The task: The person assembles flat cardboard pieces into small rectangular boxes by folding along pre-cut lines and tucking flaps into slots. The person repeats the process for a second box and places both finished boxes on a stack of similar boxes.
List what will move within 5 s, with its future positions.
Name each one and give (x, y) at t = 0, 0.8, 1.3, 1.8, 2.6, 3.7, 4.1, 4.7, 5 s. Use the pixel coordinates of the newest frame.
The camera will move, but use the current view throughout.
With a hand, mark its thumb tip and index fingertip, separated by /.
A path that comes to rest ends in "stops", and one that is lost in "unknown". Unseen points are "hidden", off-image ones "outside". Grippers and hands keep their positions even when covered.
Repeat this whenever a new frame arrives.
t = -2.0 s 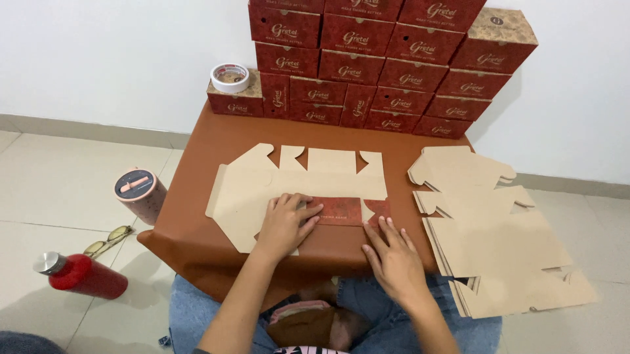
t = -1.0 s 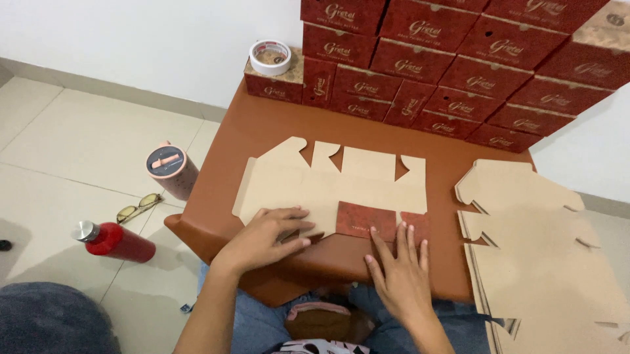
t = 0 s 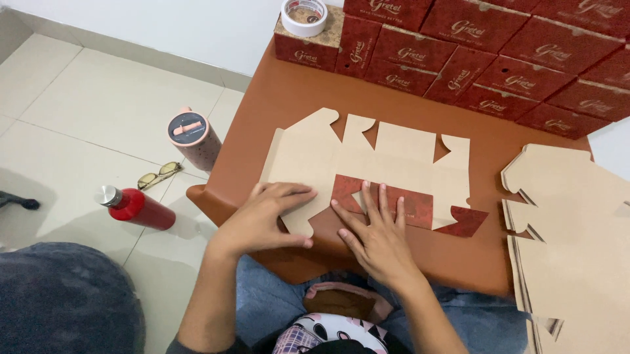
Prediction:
red and tan cardboard box: (370, 169) (371, 175) (367, 172) (313, 191) (348, 191) (343, 190) (347, 185) (344, 182) (345, 180)
left hand: (311, 246)/(311, 200) (284, 191)/(297, 190) (262, 199)/(287, 189) (317, 294)/(320, 285) (387, 256)/(381, 216) (374, 266)/(388, 221) (348, 224)/(350, 220) (357, 202)/(352, 166) (346, 199)/(351, 180)
right hand: (342, 231)/(332, 206) (319, 240)/(316, 204) (276, 231)/(272, 200) (355, 289)/(350, 276) (415, 253)/(407, 236) (420, 251)/(422, 240) (391, 255)/(411, 220) (365, 249)/(372, 216) (343, 240)/(349, 210)

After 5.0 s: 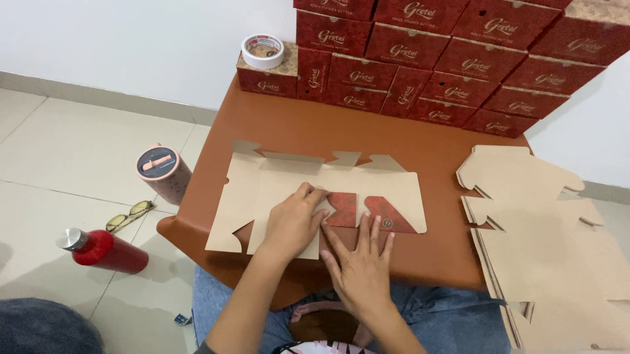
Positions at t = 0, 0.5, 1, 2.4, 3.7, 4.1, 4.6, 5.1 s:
red and tan cardboard box: (319, 195) (345, 195) (351, 192) (351, 191) (349, 191) (340, 186) (348, 197) (360, 208)
left hand: (322, 213)/(325, 194) (296, 244)/(307, 227) (293, 212)/(305, 204) (262, 221)/(264, 202) (267, 219)/(262, 206) (267, 234)/(248, 213) (354, 302)/(354, 283) (296, 269)/(307, 268)
right hand: (324, 252)/(326, 223) (357, 252)/(360, 226) (354, 244)/(367, 211) (286, 235)/(282, 215) (379, 254)/(384, 232) (358, 241)/(367, 214) (379, 290)/(363, 265) (392, 310)/(391, 311)

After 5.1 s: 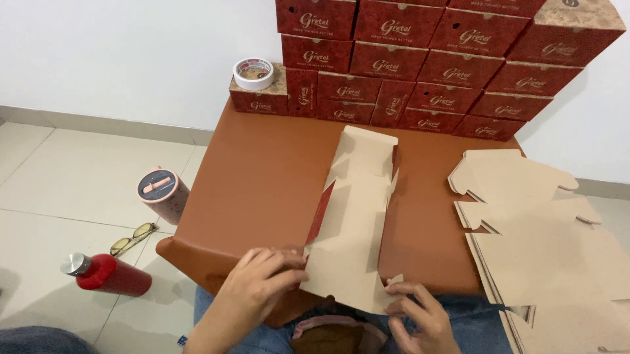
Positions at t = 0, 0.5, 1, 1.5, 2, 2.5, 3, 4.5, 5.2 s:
red and tan cardboard box: (354, 218) (341, 202) (345, 191) (333, 188) (324, 186) (340, 198) (335, 191) (342, 190) (340, 186)
left hand: (291, 282)/(303, 281) (346, 281)/(346, 281) (342, 213)/(352, 189) (336, 215)/(338, 218) (367, 248)/(365, 233) (288, 259)/(306, 230) (313, 256)/(320, 244) (336, 235)/(326, 229) (325, 227)/(316, 232)
right hand: (393, 319)/(391, 321) (434, 254)/(437, 223) (388, 264)/(387, 255) (360, 236)/(359, 231) (426, 205)/(402, 186) (371, 261)/(349, 238) (356, 234)/(355, 226) (348, 233)/(346, 230) (387, 211)/(388, 196)

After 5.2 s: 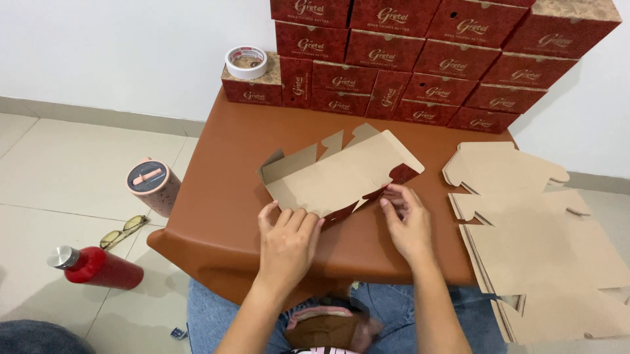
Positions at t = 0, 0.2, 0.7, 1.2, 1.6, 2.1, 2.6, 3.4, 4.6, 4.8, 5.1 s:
red and tan cardboard box: (337, 177) (336, 176) (338, 180) (342, 180) (341, 178) (343, 182) (344, 178) (340, 190) (333, 180) stops
left hand: (322, 218)/(313, 223) (321, 217)/(314, 221) (322, 217)/(314, 221) (326, 222)/(319, 230) (322, 217)/(315, 228) (322, 216)/(315, 226) (328, 225)/(323, 231) (271, 232)/(286, 206) (319, 216)/(320, 215) (309, 208)/(310, 203) (314, 208)/(315, 205)
right hand: (383, 202)/(384, 188) (376, 204)/(372, 199) (359, 204)/(360, 203) (360, 212)/(361, 212) (356, 213)/(359, 214) (350, 218)/(351, 218) (348, 219)/(340, 220) (359, 250)/(346, 247) (354, 232)/(346, 210) (357, 231)/(346, 209) (357, 234)/(342, 214)

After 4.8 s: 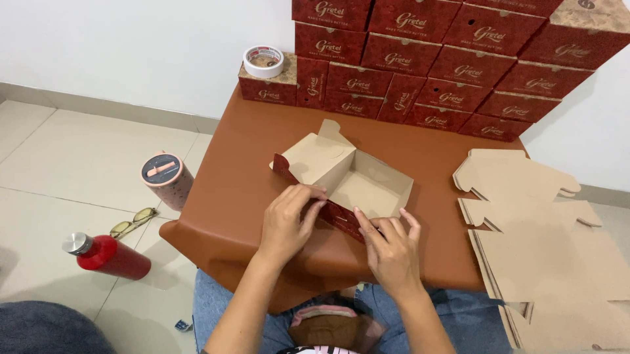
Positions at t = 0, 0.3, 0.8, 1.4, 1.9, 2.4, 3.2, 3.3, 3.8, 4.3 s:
red and tan cardboard box: (343, 182) (342, 182) (340, 179) (341, 184) (341, 185) (343, 187) (349, 189) (348, 198) (351, 204) (349, 203)
left hand: (320, 204)/(322, 199) (326, 205)/(327, 201) (337, 217)/(341, 213) (352, 251)/(353, 216) (309, 233)/(323, 216) (293, 135)/(297, 142) (326, 173)/(311, 142) (321, 190)/(311, 157) (305, 214)/(313, 169) (317, 213)/(329, 195)
right hand: (366, 230)/(356, 208) (366, 233)/(352, 212) (359, 234)/(353, 214) (394, 226)/(392, 206) (376, 244)/(373, 226) (402, 154)/(394, 151) (375, 182)/(399, 145) (369, 200)/(398, 161) (384, 211)/(386, 179) (390, 215)/(383, 195)

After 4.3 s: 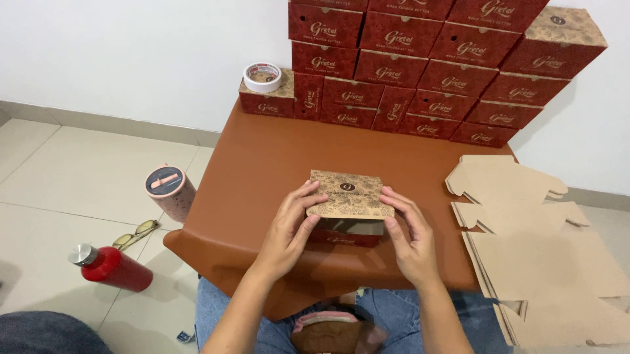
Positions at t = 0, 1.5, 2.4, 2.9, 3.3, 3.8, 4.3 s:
red and tan cardboard box: (348, 206) (343, 203) (339, 198) (358, 199) (582, 87) (575, 11) outside
left hand: (317, 215)/(328, 199) (313, 221)/(309, 188) (319, 226)/(299, 192) (337, 227)/(316, 189) (545, 104)/(542, 47) (541, 36)/outside (537, 23)/outside
right hand: (386, 216)/(379, 198) (370, 233)/(368, 210) (366, 229)/(384, 195) (388, 230)/(408, 196) (609, 130)/outside (600, 44)/outside (595, 28)/outside

